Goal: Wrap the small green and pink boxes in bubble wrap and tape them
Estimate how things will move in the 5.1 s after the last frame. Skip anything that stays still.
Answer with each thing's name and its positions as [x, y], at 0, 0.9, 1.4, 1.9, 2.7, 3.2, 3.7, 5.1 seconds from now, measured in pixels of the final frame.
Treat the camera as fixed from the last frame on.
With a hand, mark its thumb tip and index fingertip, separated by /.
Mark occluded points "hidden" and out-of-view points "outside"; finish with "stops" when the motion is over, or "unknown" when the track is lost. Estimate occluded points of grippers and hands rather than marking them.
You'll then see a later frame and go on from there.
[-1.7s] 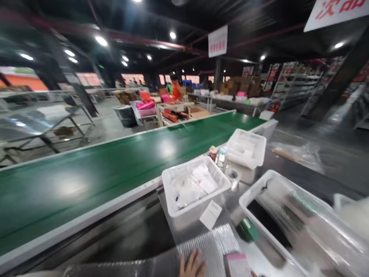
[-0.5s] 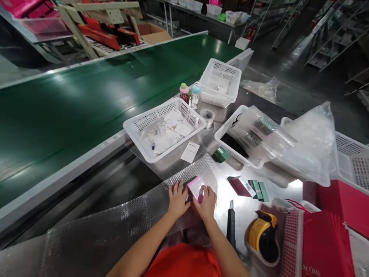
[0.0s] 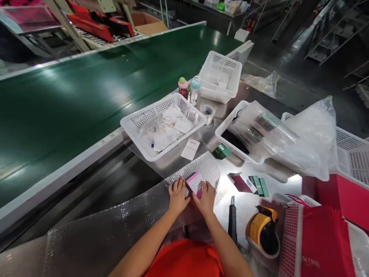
small green box: [220, 152] [225, 149] [210, 192] [178, 205] [195, 186] stops
slim green boxes: [255, 185] [255, 185] [255, 185] [254, 183] [212, 179] [199, 182] stops
right hand: [195, 191]/[201, 182] [228, 151]/[230, 150] [221, 189]/[220, 177] [257, 188]/[256, 178] [212, 183]/[215, 173] [200, 183]/[198, 180] [193, 189]/[202, 174] [194, 192]/[203, 177]

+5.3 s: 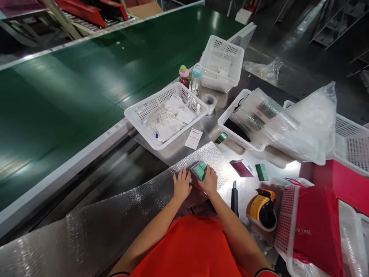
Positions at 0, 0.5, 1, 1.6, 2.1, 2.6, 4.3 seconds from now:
small green box: [199, 172] [199, 173] [199, 173] [198, 169] [199, 169] [200, 171] [207, 167]
slim green boxes: [203, 167] [205, 169] [205, 170] [203, 168] [204, 168] [205, 169] [211, 163]
long bubble wrap sheet: [144, 204] [144, 204] [148, 201] [149, 201] [150, 199] [147, 201] [153, 196]
left hand: [188, 185]/[190, 172] [190, 181]/[190, 172] [197, 171]/[194, 174] [199, 169]/[195, 176] [199, 171]/[195, 175] [200, 172]/[196, 175] [206, 170]/[205, 173]
right hand: [199, 178]/[207, 164] [221, 165]/[223, 160] [225, 160]/[224, 162] [201, 182]/[198, 179] [198, 184]/[195, 174] [205, 175]/[206, 169] [209, 170]/[215, 162]

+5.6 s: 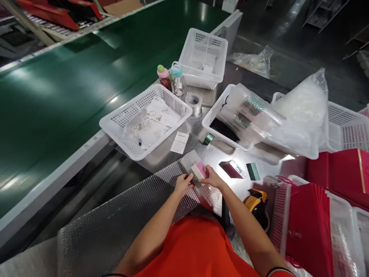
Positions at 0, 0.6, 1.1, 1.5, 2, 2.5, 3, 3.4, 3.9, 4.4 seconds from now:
pink box with white label: [199, 170] [186, 181] hidden hidden hidden hidden hidden hidden hidden hidden
long bubble wrap sheet: [144, 204] [133, 208] [137, 209] [141, 210] [139, 205] stops
bubble wrap bundle of boxes: [198, 174] [187, 182] [193, 179] [198, 177] [199, 173] [205, 171] stops
black utility knife: [225, 212] [225, 212] [225, 212] [225, 212] [225, 212] [225, 212] [234, 205] [189, 182] [185, 176] [236, 220]
left hand: [195, 172]/[192, 177] [184, 179]/[182, 184] [198, 197]/[199, 187] [188, 205]/[193, 194] [180, 201]/[187, 188] [183, 198]/[190, 186] [182, 184]/[182, 171] [179, 184]/[179, 169] stops

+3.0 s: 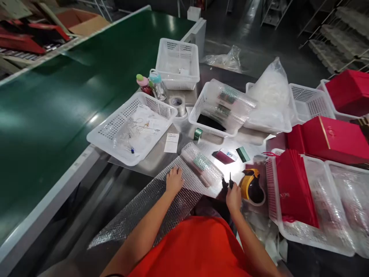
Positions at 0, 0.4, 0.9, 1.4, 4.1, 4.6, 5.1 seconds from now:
bubble wrap bundle of boxes: [201, 164] [201, 164] [201, 164] [201, 164] [190, 162] [190, 175] [194, 176]
black utility knife: [231, 184] [187, 173] [183, 169] [235, 196] [231, 189] stops
yellow tape dispenser: [253, 186] [253, 186] [253, 186] [253, 186] [253, 186] [249, 191] [244, 203]
left hand: [181, 179]/[179, 168] [178, 180]/[175, 166] [176, 181]/[173, 166] [178, 180]/[174, 167] [191, 163]/[191, 159] [187, 183]/[194, 175] [188, 186]/[198, 176]
right hand: [230, 188]/[231, 183] [191, 178]/[185, 168] [185, 174]/[180, 165] [237, 206]/[234, 189] unknown

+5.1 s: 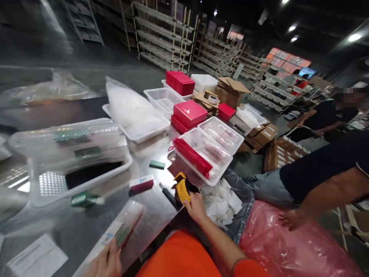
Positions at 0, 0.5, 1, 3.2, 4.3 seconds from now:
bubble wrap bundle of boxes: [116, 238] [114, 234] [114, 231] [116, 219] [114, 228]
yellow tape dispenser: [184, 189] [139, 228] [115, 243] [132, 240] [177, 175]
left hand: [123, 253]/[118, 234] [117, 245]/[124, 232] [99, 255]/[98, 240] [122, 230]/[104, 208] [96, 228]/[93, 229]
right hand: [186, 198]/[188, 194] [144, 232]/[150, 236] [121, 243]/[133, 245] [136, 239]/[142, 244] [164, 182]/[168, 174]

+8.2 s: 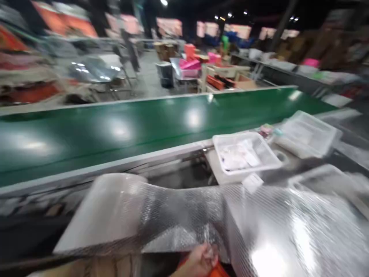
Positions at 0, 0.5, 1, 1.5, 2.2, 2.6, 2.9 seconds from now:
long bubble wrap sheet: hidden [197, 225] [211, 229] [216, 223] stops
pink and maroon box: [318, 276] [318, 276] [318, 276] [317, 276] [262, 233] [260, 230] [255, 226]

